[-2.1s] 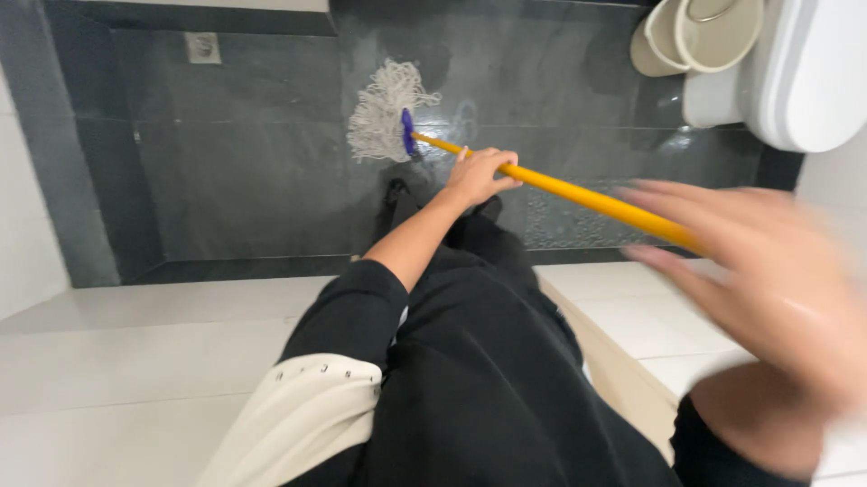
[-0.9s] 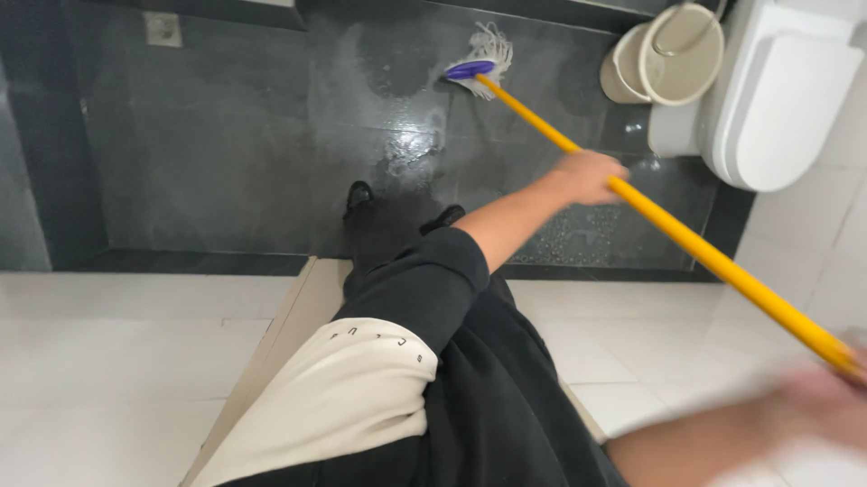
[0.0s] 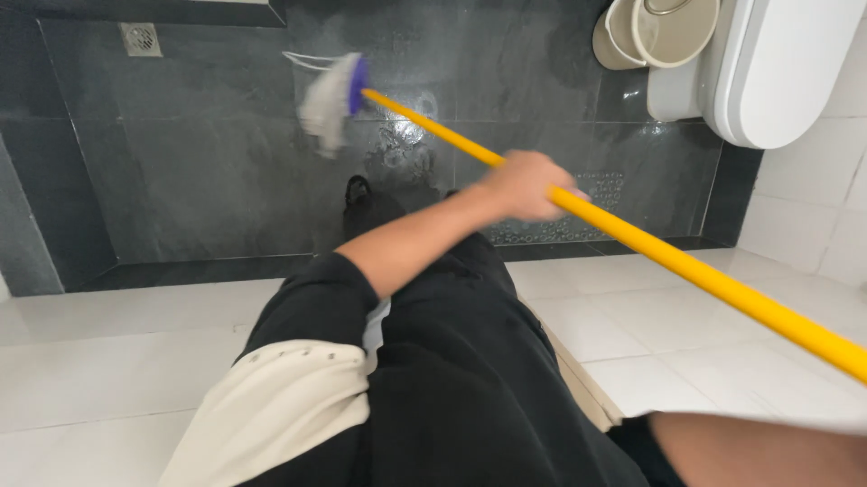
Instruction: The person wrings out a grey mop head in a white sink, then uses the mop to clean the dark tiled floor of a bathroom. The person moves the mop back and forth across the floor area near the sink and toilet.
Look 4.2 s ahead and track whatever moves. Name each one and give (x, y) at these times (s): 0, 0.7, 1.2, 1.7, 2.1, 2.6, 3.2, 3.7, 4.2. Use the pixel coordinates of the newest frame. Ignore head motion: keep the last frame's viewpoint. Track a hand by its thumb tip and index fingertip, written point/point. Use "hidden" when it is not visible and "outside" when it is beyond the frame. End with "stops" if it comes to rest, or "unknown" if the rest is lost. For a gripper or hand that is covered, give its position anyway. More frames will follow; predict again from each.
string mop with yellow handle: (504, 165) (526, 168) (349, 171) (203, 240) (230, 194) (74, 245) outside outside outside
left hand: (576, 204)/(558, 204) (537, 180)/(530, 178) (387, 162)/(376, 174) (261, 194)/(259, 217) (290, 150)/(291, 168) (179, 193)/(193, 202) (79, 119)/(69, 132) (81, 51)/(56, 50) (42, 30)/(34, 35)

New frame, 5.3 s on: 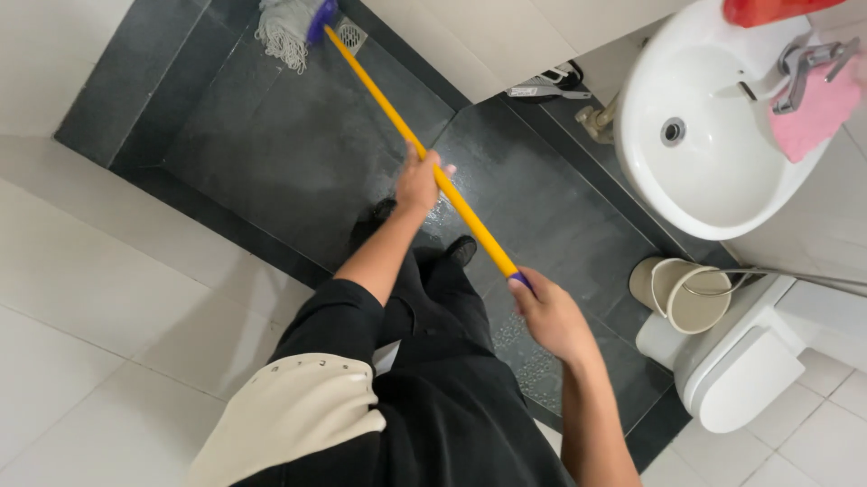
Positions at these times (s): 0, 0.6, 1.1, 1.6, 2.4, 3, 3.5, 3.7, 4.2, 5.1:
string mop with yellow handle: (419, 150) (444, 185) (333, 212) (371, 179) (447, 202) (421, 178) (479, 190) (514, 247) (507, 246) (528, 245)
left hand: (450, 166)/(437, 161) (481, 210)/(461, 209) (380, 204)/(357, 210) (399, 161)/(386, 170) (475, 192)/(447, 198) (446, 165)/(429, 172) (501, 212)/(493, 211) (538, 293)/(535, 284) (515, 288)/(517, 280) (537, 271)/(540, 267)
right hand: (510, 280)/(507, 279) (599, 371)/(586, 357) (541, 337)/(534, 309) (495, 261)/(505, 245) (641, 447)/(649, 395) (545, 311)/(554, 286) (616, 383)/(620, 362) (703, 485)/(699, 466) (629, 418)/(623, 414) (687, 437)/(682, 426)

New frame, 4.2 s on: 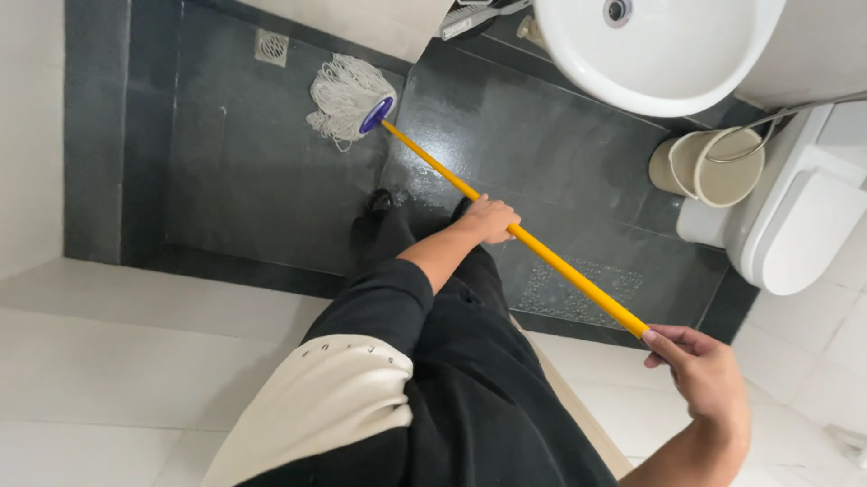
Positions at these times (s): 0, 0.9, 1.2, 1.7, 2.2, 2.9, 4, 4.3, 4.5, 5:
string mop with yellow handle: (484, 204) (497, 199) (507, 187) (464, 183) (435, 186) (493, 260) (400, 226) (461, 210) (461, 223) (449, 301)
left hand: (511, 239)/(511, 230) (523, 217)/(524, 212) (532, 216)/(535, 209) (488, 214)/(491, 208) (448, 209)/(453, 204) (519, 276)/(517, 270) (454, 212)/(442, 217) (517, 211)/(504, 212) (517, 219)/(500, 222) (475, 257)/(462, 271)
right hand: (651, 336)/(646, 332) (708, 341)/(704, 330) (686, 316)/(684, 311) (616, 312)/(614, 307) (556, 318)/(559, 313) (652, 374)/(652, 369) (555, 311)/(567, 295) (628, 329)/(661, 313) (649, 315)/(670, 289) (592, 337)/(596, 311)

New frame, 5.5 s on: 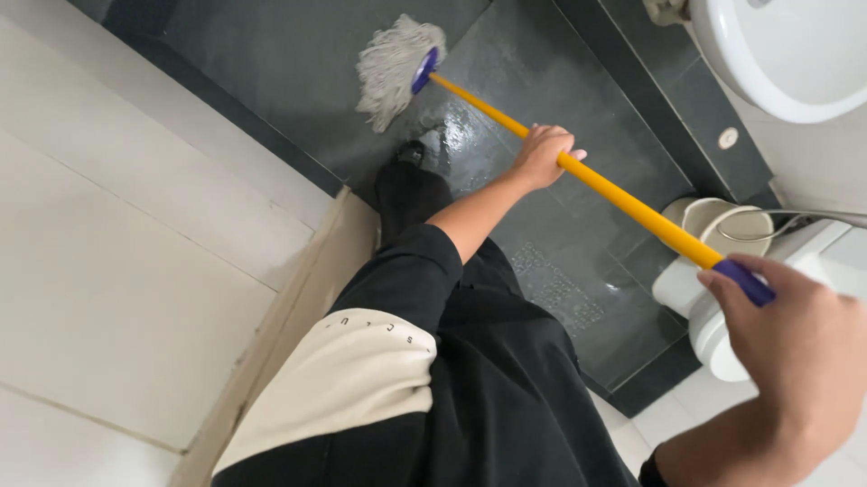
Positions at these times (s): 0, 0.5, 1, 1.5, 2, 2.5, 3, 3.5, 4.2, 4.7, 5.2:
string mop with yellow handle: (542, 145) (483, 106) (334, 86) (497, 43) (403, 37) outside outside outside outside outside outside
left hand: (584, 149)/(562, 151) (527, 135)/(511, 129) (372, 97)/(364, 93) (551, 75)/(543, 72) (447, 58)/(441, 56) (399, 11)/(403, 0) outside outside (391, 42)/(394, 32) (377, 30)/(385, 24) (388, 12)/outside
right hand: (705, 270)/(743, 259) (673, 197)/(697, 185) (454, 165)/(470, 162) (676, 175)/(702, 187) (581, 65)/(595, 71) outside/(529, 4) (391, 53)/(404, 78) (398, 73)/(413, 95) (448, 114)/(448, 146) (417, 105)/(422, 149) (419, 72)/(436, 107)

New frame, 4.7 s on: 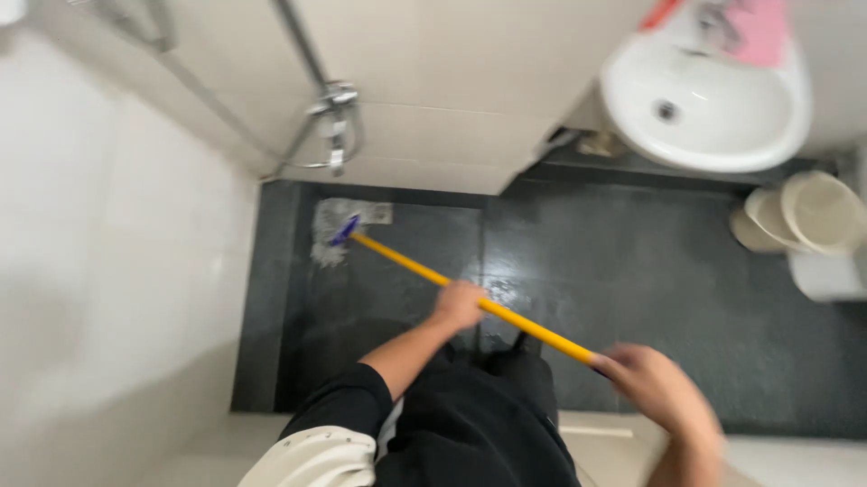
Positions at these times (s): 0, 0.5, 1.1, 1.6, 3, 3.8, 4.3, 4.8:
string mop with yellow handle: (455, 288) (443, 275) (476, 279) (444, 337) (457, 261) (488, 282) (446, 335) (478, 294)
left hand: (480, 305)/(481, 298) (484, 293)/(478, 284) (512, 291)/(509, 283) (477, 335)/(468, 325) (494, 259)/(483, 264) (528, 288)/(516, 292) (480, 318)/(470, 327) (516, 285)/(511, 292)
right hand: (586, 351)/(603, 371) (571, 331)/(589, 339) (614, 314)/(619, 302) (565, 329)/(563, 316) (597, 323)/(608, 315) (661, 339)/(672, 331) (587, 331)/(594, 316) (639, 317)/(650, 302)

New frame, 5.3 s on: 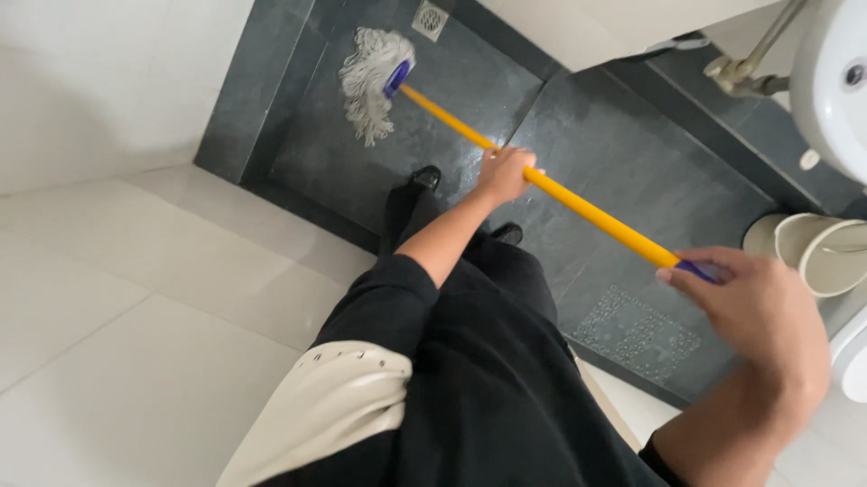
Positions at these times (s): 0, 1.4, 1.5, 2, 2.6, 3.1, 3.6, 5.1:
string mop with yellow handle: (509, 160) (649, 260) (662, 260) (603, 248) (513, 247) (661, 317) (508, 283) (581, 279)
left hand: (540, 173)/(527, 174) (660, 252)/(650, 248) (673, 255)/(665, 249) (621, 257)/(618, 245) (539, 243)/(537, 235) (714, 335)/(719, 306) (547, 276)/(545, 269) (605, 287)/(605, 287)
right hand: (662, 277)/(683, 264) (849, 399)/(854, 386) (862, 400)/outside (784, 351)/(791, 356) (625, 344)/(619, 315) outside (650, 335)/(645, 325) (738, 376)/(728, 367)

